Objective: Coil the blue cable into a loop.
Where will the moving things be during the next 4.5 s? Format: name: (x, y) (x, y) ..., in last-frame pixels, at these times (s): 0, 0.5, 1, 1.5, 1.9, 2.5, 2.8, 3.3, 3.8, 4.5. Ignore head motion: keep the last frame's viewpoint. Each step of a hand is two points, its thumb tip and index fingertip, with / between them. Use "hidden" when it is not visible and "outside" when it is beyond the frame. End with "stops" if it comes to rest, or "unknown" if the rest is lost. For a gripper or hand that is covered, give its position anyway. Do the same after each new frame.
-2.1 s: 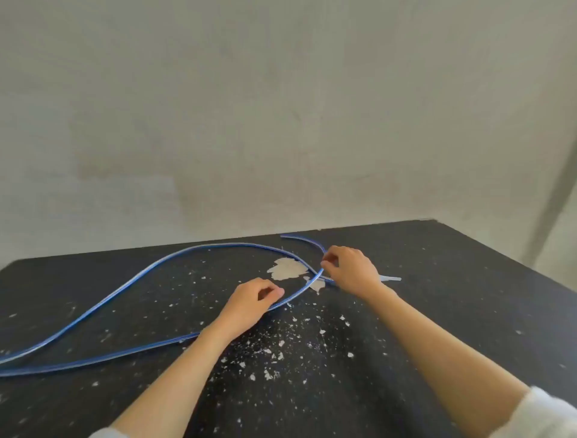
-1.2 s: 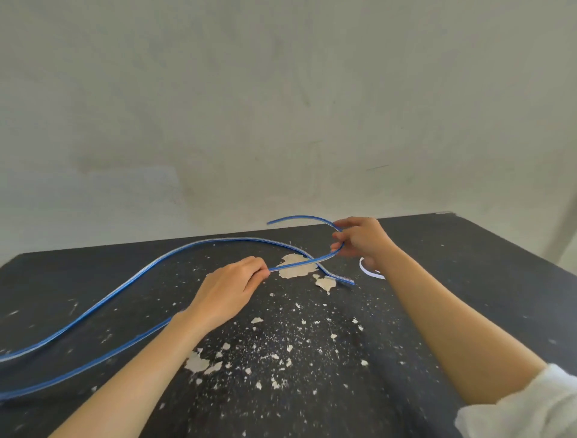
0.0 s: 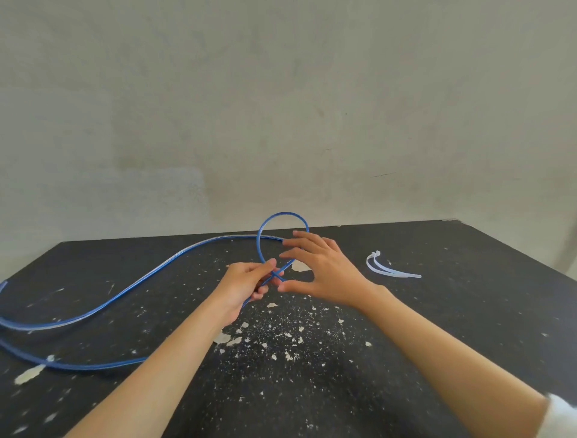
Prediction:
blue cable: (263, 260) (287, 274) (288, 307) (249, 280) (253, 276) (261, 271) (247, 260) (233, 271) (245, 269) (254, 282)
left hand: (276, 258)/(283, 272) (286, 281)/(275, 283) (290, 243)/(284, 263) (247, 220)/(256, 232) (238, 219)/(242, 233) (213, 203)/(227, 222) (191, 210)/(197, 232) (200, 205)/(208, 228) (212, 218)/(214, 214) (229, 234)/(236, 246)
right hand: (278, 284)/(278, 255) (298, 263)/(292, 271) (304, 241)/(293, 245) (247, 294)/(247, 299) (256, 299)/(255, 307) (272, 281)/(275, 283) (265, 253)/(259, 250) (262, 232)/(265, 214) (275, 233)/(269, 214) (283, 238)/(277, 223)

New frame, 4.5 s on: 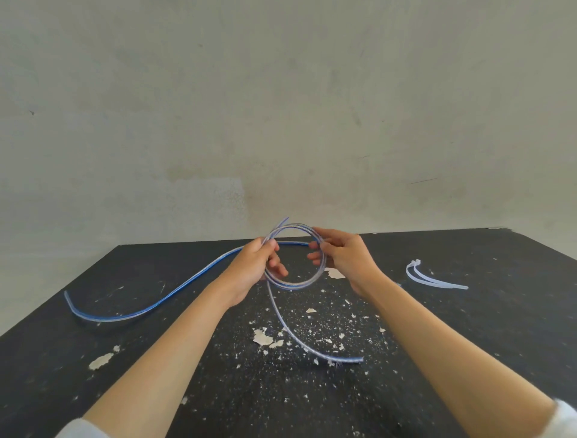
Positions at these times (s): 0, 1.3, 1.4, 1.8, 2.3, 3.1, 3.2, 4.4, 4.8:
blue cable: (294, 286) (293, 286) (301, 287) (315, 300) (307, 306) (310, 317) (309, 317) (315, 326) (317, 330)
left hand: (271, 240)/(278, 251) (256, 271)/(264, 266) (263, 268)/(271, 264) (283, 266)/(294, 264) (277, 276)/(282, 273) (283, 276)/(288, 271) (285, 269)/(291, 271) (297, 281)/(303, 267) (291, 292)/(298, 273)
right hand: (323, 244)/(316, 229) (324, 256)/(342, 236) (329, 254)/(345, 233) (345, 261)/(347, 248) (333, 263)/(325, 252) (326, 271)/(324, 257) (326, 272)/(322, 260) (337, 278)/(326, 267) (338, 275)/(323, 267)

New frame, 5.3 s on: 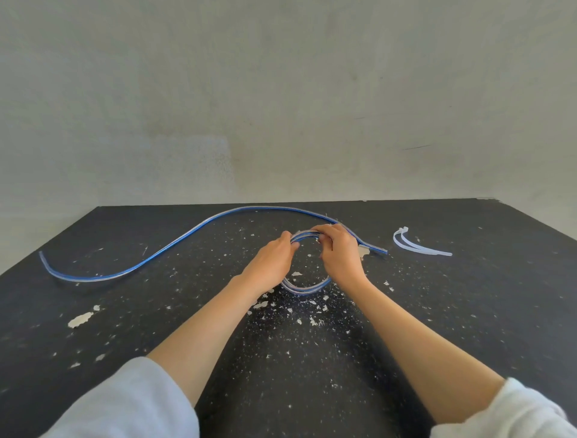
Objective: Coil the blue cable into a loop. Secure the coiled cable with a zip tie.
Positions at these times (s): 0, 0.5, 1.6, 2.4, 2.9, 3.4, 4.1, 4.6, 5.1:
blue cable: (305, 291) (317, 282) (304, 295) (312, 302) (317, 303) stops
white zip tie: (408, 248) (408, 248) (418, 238) (341, 235) (322, 246) (321, 239) (320, 238) (319, 237) (316, 236)
left hand: (297, 241)/(291, 248) (309, 239)/(303, 242) (291, 247)/(284, 253) (301, 252)/(294, 258) (307, 252)/(300, 257) (310, 255)/(304, 261) (310, 252)/(304, 261) (312, 254)/(307, 255) (318, 254)/(313, 250)
right hand: (324, 233)/(314, 227) (333, 231)/(325, 226) (386, 251)/(385, 249) (343, 225)/(340, 224) (329, 226)/(327, 227) (325, 242)/(317, 233) (318, 267)/(315, 236) (310, 242)/(312, 240) (308, 240)/(312, 238)

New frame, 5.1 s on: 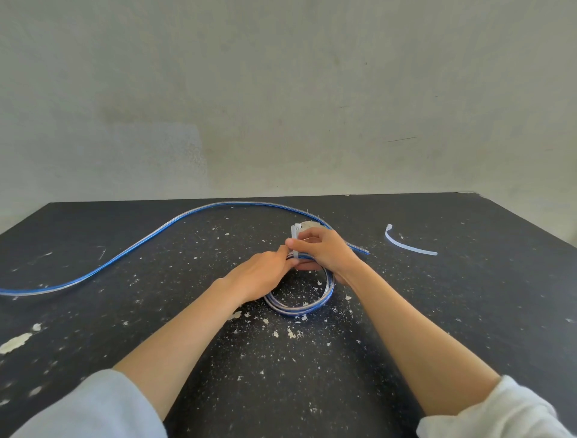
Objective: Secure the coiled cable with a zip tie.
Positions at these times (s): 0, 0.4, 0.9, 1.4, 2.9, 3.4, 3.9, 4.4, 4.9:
right hand: (286, 241)/(290, 239) (281, 237)/(282, 236) (287, 238)/(284, 228) (289, 237)/(288, 232) (290, 245)/(293, 235) (292, 243)/(291, 246) (290, 243)/(293, 244) (290, 245)/(292, 240) (289, 247)/(291, 248)

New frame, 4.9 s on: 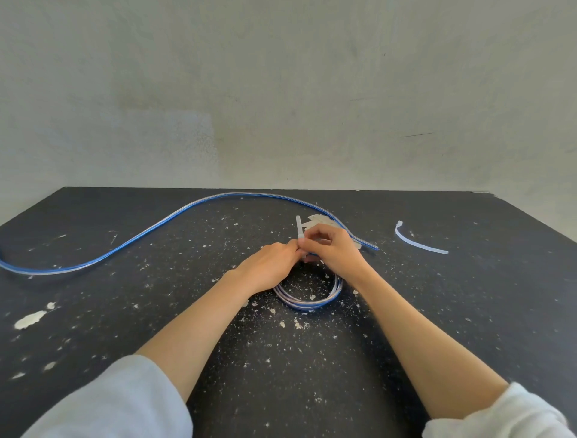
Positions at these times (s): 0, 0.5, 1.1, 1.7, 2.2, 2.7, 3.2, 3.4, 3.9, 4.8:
left hand: (303, 250)/(299, 247) (305, 253)/(295, 259) (303, 251)/(295, 254) (303, 251)/(294, 255) (306, 254)/(297, 257) (302, 251)/(296, 252) (303, 253)/(296, 252) (303, 252)/(296, 250) (305, 257)/(297, 256) (305, 251)/(301, 246)
right hand: (298, 239)/(300, 240) (302, 233)/(300, 240) (301, 243)/(301, 240) (300, 248)/(300, 242) (302, 242)/(301, 245) (302, 245)/(300, 244) (299, 243)/(298, 244) (299, 241)/(296, 244) (300, 244)/(298, 249) (313, 247)/(302, 245)

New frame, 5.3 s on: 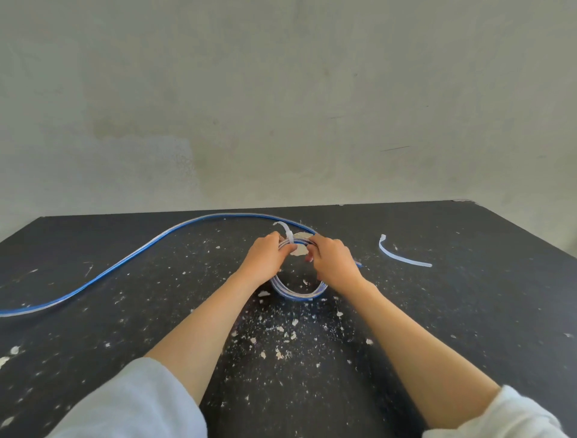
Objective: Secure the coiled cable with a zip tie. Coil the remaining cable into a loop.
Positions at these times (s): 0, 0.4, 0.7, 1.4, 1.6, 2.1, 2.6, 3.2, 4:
blue cable: (299, 295) (331, 225) (327, 225) (298, 213) (313, 210) (315, 216) stops
blue cable: (158, 238) (158, 238) (206, 211) (176, 224) (173, 224) (174, 228) (234, 270) (233, 291) (102, 354)
white zip tie: (287, 230) (339, 207) (335, 207) (275, 214) (277, 218) (284, 214) stops
left hand: (294, 241)/(285, 247) (293, 228)/(299, 215) (285, 230)/(288, 231) (252, 231)/(254, 229) (251, 231)/(253, 230) (255, 231)/(256, 228) (279, 215)/(294, 211) (277, 215)/(297, 211) (237, 229)/(240, 231)
right hand: (312, 243)/(308, 248) (354, 220)/(353, 222) (350, 217)/(350, 215) (304, 215)/(301, 212) (304, 226)/(304, 222) (302, 226)/(303, 223) (341, 228)/(329, 225) (300, 237)/(307, 245) (300, 235)/(304, 243)

